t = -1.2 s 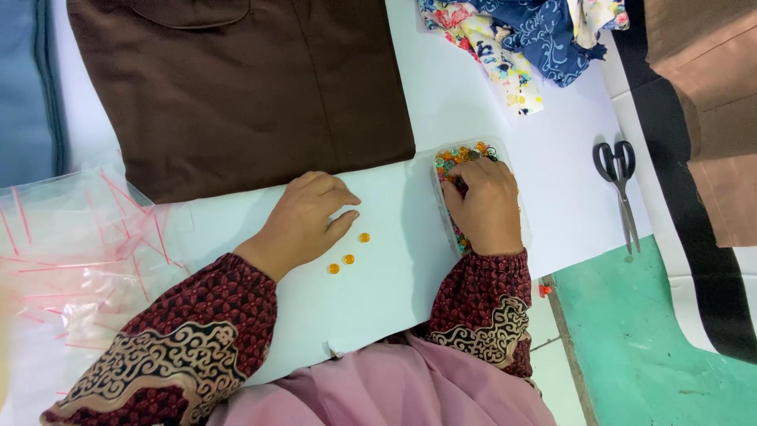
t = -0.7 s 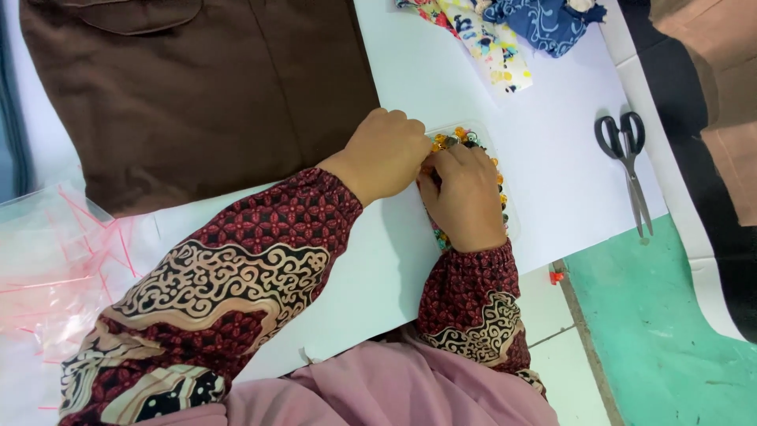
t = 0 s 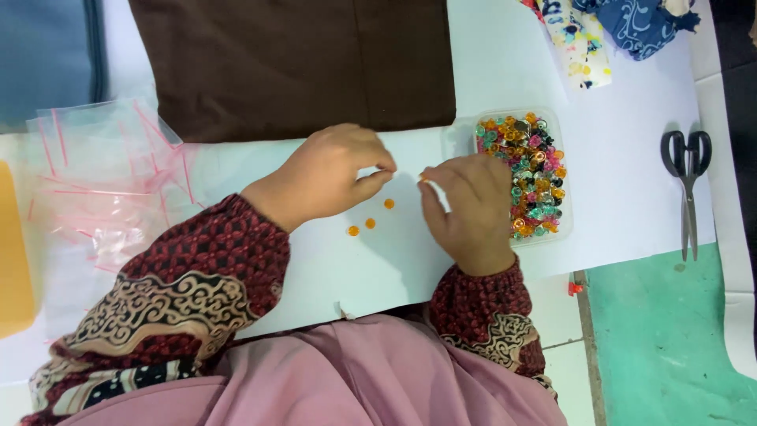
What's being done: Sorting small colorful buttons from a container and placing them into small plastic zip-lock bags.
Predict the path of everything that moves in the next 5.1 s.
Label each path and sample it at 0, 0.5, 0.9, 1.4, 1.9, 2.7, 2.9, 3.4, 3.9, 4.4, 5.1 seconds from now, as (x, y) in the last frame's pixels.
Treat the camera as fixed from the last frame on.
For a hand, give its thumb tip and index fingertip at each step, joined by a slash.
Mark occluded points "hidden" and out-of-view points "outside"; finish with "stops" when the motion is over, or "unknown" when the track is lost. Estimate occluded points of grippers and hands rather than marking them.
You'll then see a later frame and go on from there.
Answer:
orange button: (423, 176) (398, 186) (380, 192) (360, 199) stops
orange button: hidden hidden hidden hidden hidden (428, 227) (356, 241) (352, 240) hidden hidden hidden
orange button: hidden hidden hidden hidden hidden (464, 237) (385, 240) (360, 234) hidden hidden hidden
left hand: (386, 173)/(391, 172) (346, 215)/(344, 211) (355, 214)/(354, 204) (468, 238)/(468, 231) (532, 218)/(519, 219) (433, 232)/(425, 225) (357, 242)/(353, 234) (344, 239)/(338, 233) (379, 245)/(374, 241) (495, 209)/(482, 216) (499, 219)/(492, 209)
right hand: (423, 179)/(426, 173) (365, 206)/(363, 203) (372, 207)/(367, 201) (542, 231)/(539, 223) (534, 233)/(539, 231) (467, 239)/(469, 236) (385, 239)/(388, 236) (356, 236)/(358, 231) (419, 236)/(417, 229) (538, 233)/(542, 236) (529, 226)/(534, 228)

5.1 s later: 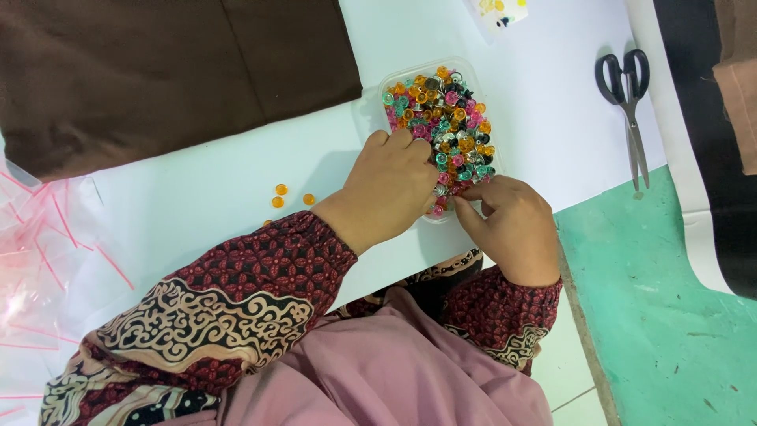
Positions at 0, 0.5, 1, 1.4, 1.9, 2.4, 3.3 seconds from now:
orange button: hidden hidden hidden hidden (216, 217) (239, 218) hidden
left hand: (428, 193)/(420, 184) (423, 187)/(423, 184) (423, 184)/(426, 184) (418, 192)/(420, 184) (218, 218)/(217, 211) (238, 230)/(235, 213) (250, 246)/(232, 209)
right hand: (459, 195)/(466, 195) (470, 191)/(464, 196) (470, 185)/(465, 192) (473, 184)/(466, 194) (276, 203)/(286, 208) (247, 189)/(244, 192) (265, 231)/(238, 200)

